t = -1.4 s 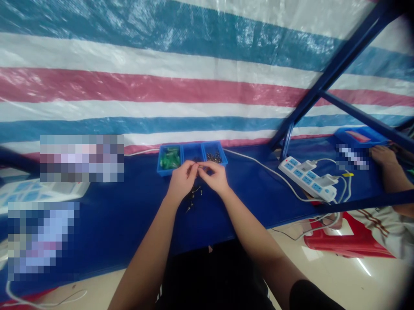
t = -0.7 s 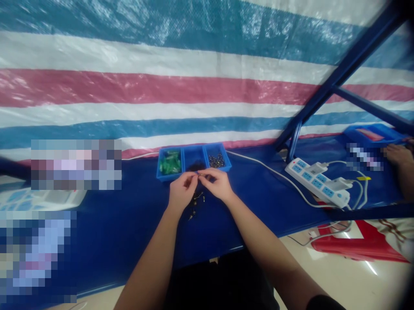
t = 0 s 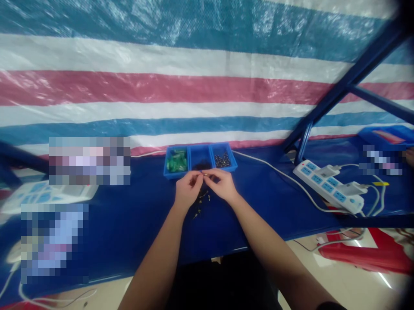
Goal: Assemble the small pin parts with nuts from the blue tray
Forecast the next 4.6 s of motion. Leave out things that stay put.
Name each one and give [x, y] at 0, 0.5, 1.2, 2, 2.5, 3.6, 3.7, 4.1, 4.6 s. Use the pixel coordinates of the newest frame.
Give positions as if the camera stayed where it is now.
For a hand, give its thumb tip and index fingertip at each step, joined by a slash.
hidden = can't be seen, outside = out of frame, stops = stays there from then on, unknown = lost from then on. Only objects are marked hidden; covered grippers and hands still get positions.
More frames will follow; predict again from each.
small dark pin part: [202, 173] [204, 172] [203, 171] [202, 173] [203, 172] [204, 173] [204, 174] [218, 159] hidden
left hand: [202, 177]/[202, 176] [202, 176]/[201, 176] [202, 176]/[202, 174] [200, 174]/[201, 177] [202, 176]/[202, 175] [203, 176]/[205, 175] [203, 177]/[205, 175] [201, 175]/[203, 174] [194, 172]/[196, 172]
right hand: [205, 177]/[202, 174] [205, 177]/[202, 173] [205, 177]/[203, 172] [204, 178]/[203, 174] [205, 177]/[203, 172] [204, 178]/[203, 174] [204, 178]/[203, 174] [219, 165]/[218, 161] [209, 182]/[204, 181]

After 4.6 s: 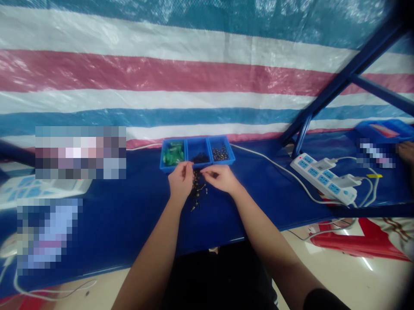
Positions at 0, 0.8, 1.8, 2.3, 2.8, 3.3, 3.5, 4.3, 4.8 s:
small dark pin part: hidden hidden [208, 180] [210, 178] [205, 167] stops
left hand: [190, 166]/[193, 165] [191, 166]/[194, 166] [197, 169]/[199, 168] [198, 170]/[200, 168] [203, 173]/[204, 168] [203, 172]/[203, 170] stops
right hand: [206, 175]/[201, 174] [208, 187]/[203, 185] [211, 184]/[208, 183] [213, 180]/[211, 181] [206, 170]/[207, 169] [206, 171]/[207, 168] [205, 173]/[205, 167] stops

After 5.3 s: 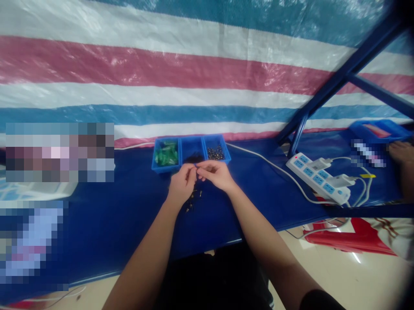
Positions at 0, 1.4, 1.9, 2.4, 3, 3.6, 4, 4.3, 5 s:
small dark pin part: [196, 167] [198, 166] [197, 166] [197, 166] [196, 168] [198, 165] [216, 152] hidden hidden
left hand: [194, 172]/[195, 171] [195, 172]/[195, 166] [195, 172]/[196, 168] [194, 170]/[195, 167] [195, 171]/[197, 169] [195, 171]/[196, 167] [192, 169]/[195, 164] [189, 168]/[192, 163] [187, 167]/[190, 163]
right hand: [198, 172]/[196, 167] [198, 170]/[197, 166] [197, 171]/[198, 166] [197, 173]/[197, 166] [196, 173]/[196, 167] [198, 169]/[197, 164] [217, 155]/[216, 152] [214, 158]/[212, 155] [203, 179]/[199, 181]

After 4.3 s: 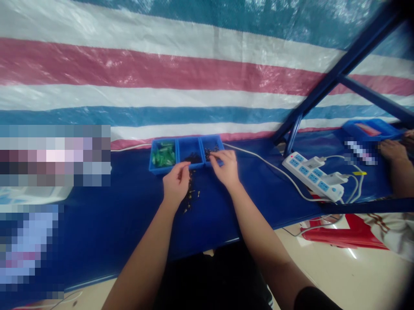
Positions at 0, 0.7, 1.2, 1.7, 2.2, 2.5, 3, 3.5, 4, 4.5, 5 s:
small dark pin part: hidden [197, 178] [198, 166] stops
left hand: [187, 168]/[189, 164] [185, 168]/[187, 164] [196, 171]/[195, 167] stops
right hand: [211, 158]/[209, 155] [201, 180]/[197, 181] [201, 168]/[200, 167] [199, 171]/[197, 167] stops

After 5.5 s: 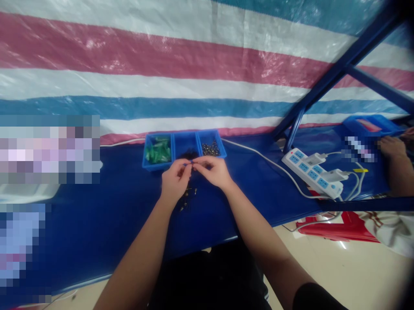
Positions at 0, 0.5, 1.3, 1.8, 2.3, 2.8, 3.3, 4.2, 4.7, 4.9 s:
left hand: [190, 168]/[189, 164] [189, 167]/[189, 164] [189, 168]/[189, 164] [188, 167]/[189, 165] [189, 167]/[189, 165] [189, 167]/[189, 159] [190, 166]/[190, 162] [184, 162]/[185, 157] [180, 161]/[183, 157] [180, 161]/[182, 158]

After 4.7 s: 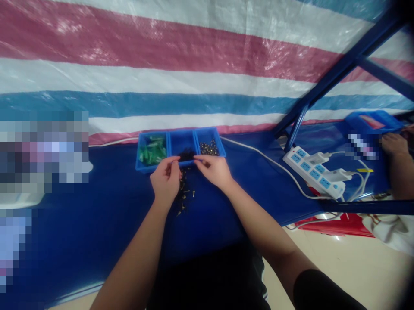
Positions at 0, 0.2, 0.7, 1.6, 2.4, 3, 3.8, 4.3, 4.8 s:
small dark pin part: hidden hidden hidden [200, 180] [194, 166] [191, 165] stops
left hand: [177, 162]/[180, 158] [176, 163]/[179, 159] [177, 163]/[179, 159] [176, 163]/[179, 159] [192, 171]/[192, 167] [188, 168]/[188, 164] stops
right hand: [197, 162]/[194, 158] [192, 170]/[189, 168] [196, 173]/[190, 172] [204, 186]/[199, 184] [193, 172]/[199, 166] [192, 171]/[192, 163] stops

